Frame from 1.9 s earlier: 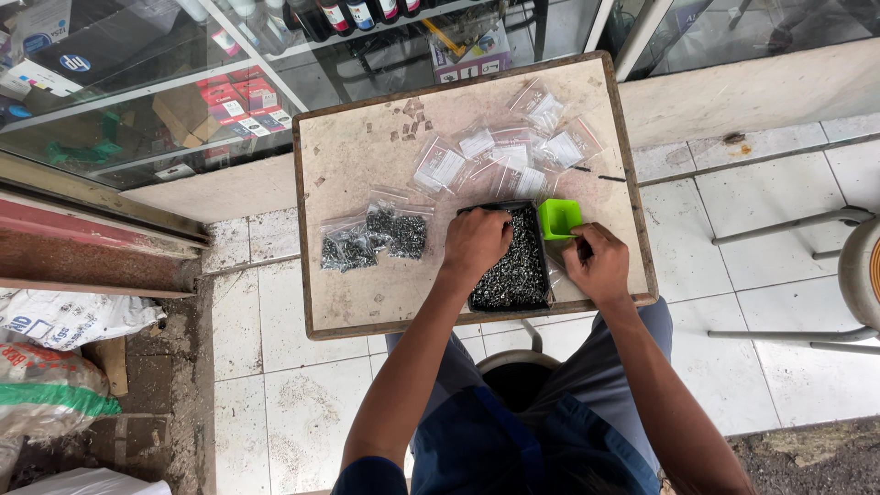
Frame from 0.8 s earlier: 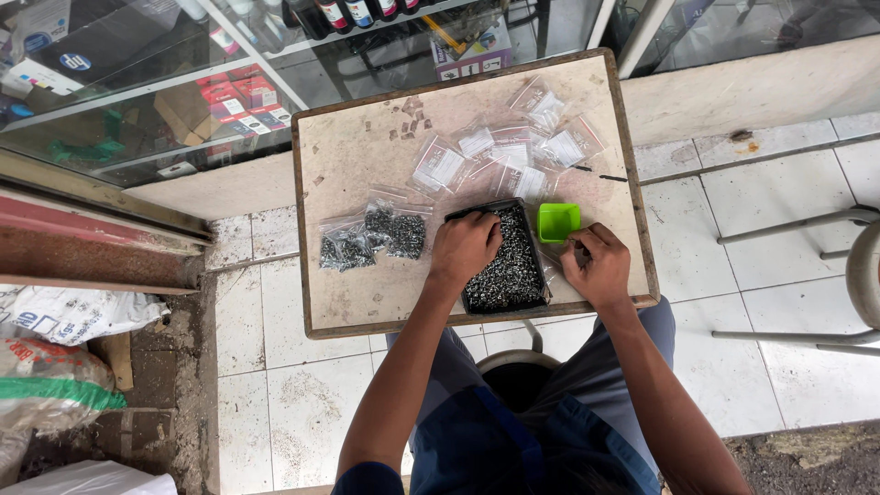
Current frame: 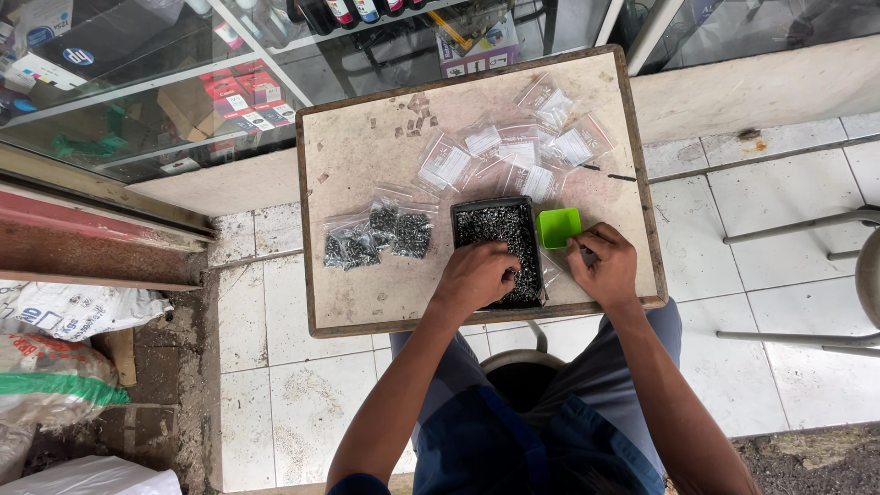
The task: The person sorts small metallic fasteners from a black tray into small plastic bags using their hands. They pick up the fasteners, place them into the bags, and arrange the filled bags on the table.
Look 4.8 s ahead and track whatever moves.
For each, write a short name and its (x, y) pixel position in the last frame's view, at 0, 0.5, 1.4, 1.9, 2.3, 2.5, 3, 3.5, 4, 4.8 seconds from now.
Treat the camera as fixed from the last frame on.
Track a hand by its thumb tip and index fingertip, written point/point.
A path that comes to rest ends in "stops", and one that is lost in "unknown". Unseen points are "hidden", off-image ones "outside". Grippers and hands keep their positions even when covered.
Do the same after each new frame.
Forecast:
left hand: (507, 276)/(511, 274) (507, 272)/(511, 267) (493, 266)/(500, 264) (507, 273)/(509, 265) (504, 263)/(508, 248) (506, 254)/(510, 242) (524, 248)/(526, 239) (483, 233)/(488, 221) (479, 262)/(482, 257) (512, 246)/(514, 245)

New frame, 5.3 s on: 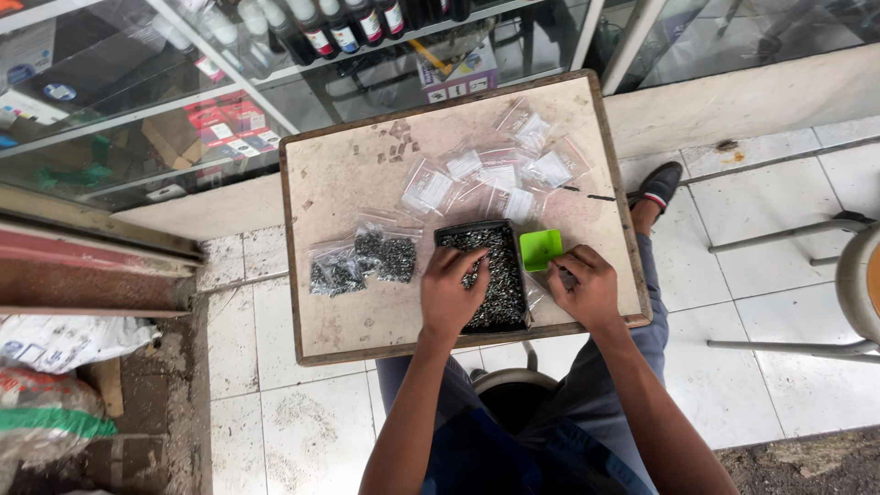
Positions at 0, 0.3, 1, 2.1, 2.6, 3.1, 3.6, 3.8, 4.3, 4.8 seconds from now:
left hand: (483, 261)/(488, 251) (453, 272)/(457, 264) (468, 251)/(468, 249) (448, 293)/(453, 281) (452, 305)/(454, 300) (453, 301)/(457, 293) (455, 277)/(456, 267) (456, 278)/(458, 271) (456, 276)/(456, 270) (467, 268)/(462, 260)

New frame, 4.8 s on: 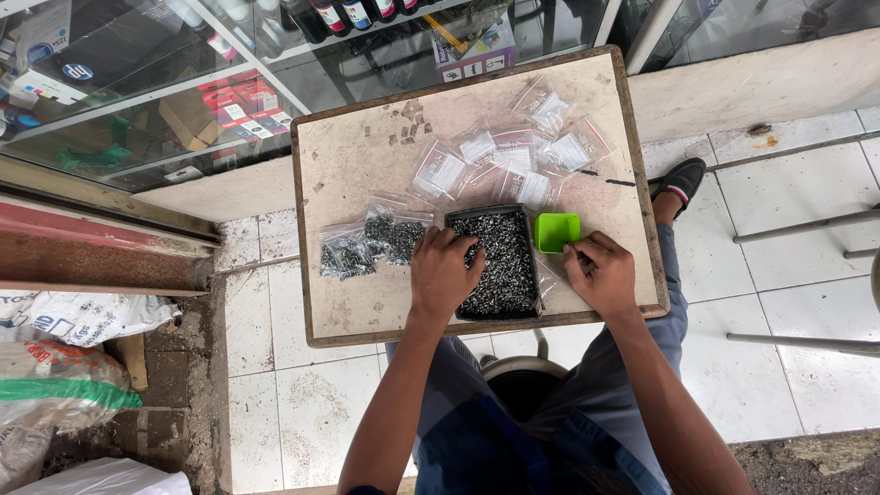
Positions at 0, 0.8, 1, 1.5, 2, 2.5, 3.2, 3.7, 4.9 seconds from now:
left hand: (480, 253)/(474, 245) (472, 256)/(477, 250) (473, 290)/(478, 285) (473, 299)/(474, 292) (475, 283)/(475, 281) (466, 286)/(472, 280) (468, 297)/(466, 294) (510, 290)/(518, 274) (520, 267)/(521, 258)

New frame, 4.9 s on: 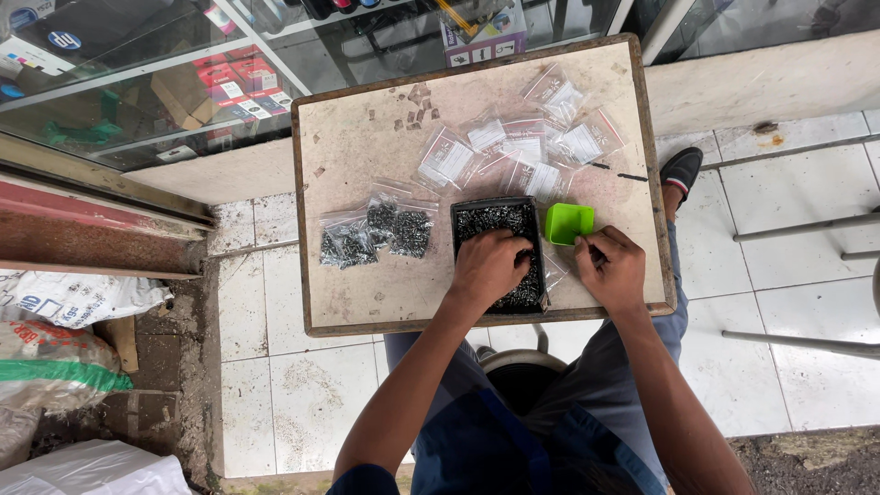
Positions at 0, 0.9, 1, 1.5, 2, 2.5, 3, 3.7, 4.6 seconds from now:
left hand: (527, 261)/(529, 251) (525, 294)/(523, 286) (521, 291)/(519, 287) (477, 209)/(477, 196) (470, 218)/(466, 195) (456, 219)/(463, 200) (453, 219)/(463, 199) (443, 215)/(453, 192) (450, 212)/(460, 198)
right hand: (583, 234)/(582, 251) (584, 233)/(582, 251) (582, 233)/(582, 250) (585, 239)/(575, 243) (577, 243)/(581, 261) (574, 242)/(577, 258) (581, 243)/(575, 236) (474, 270)/(472, 271) (482, 277)/(485, 273)

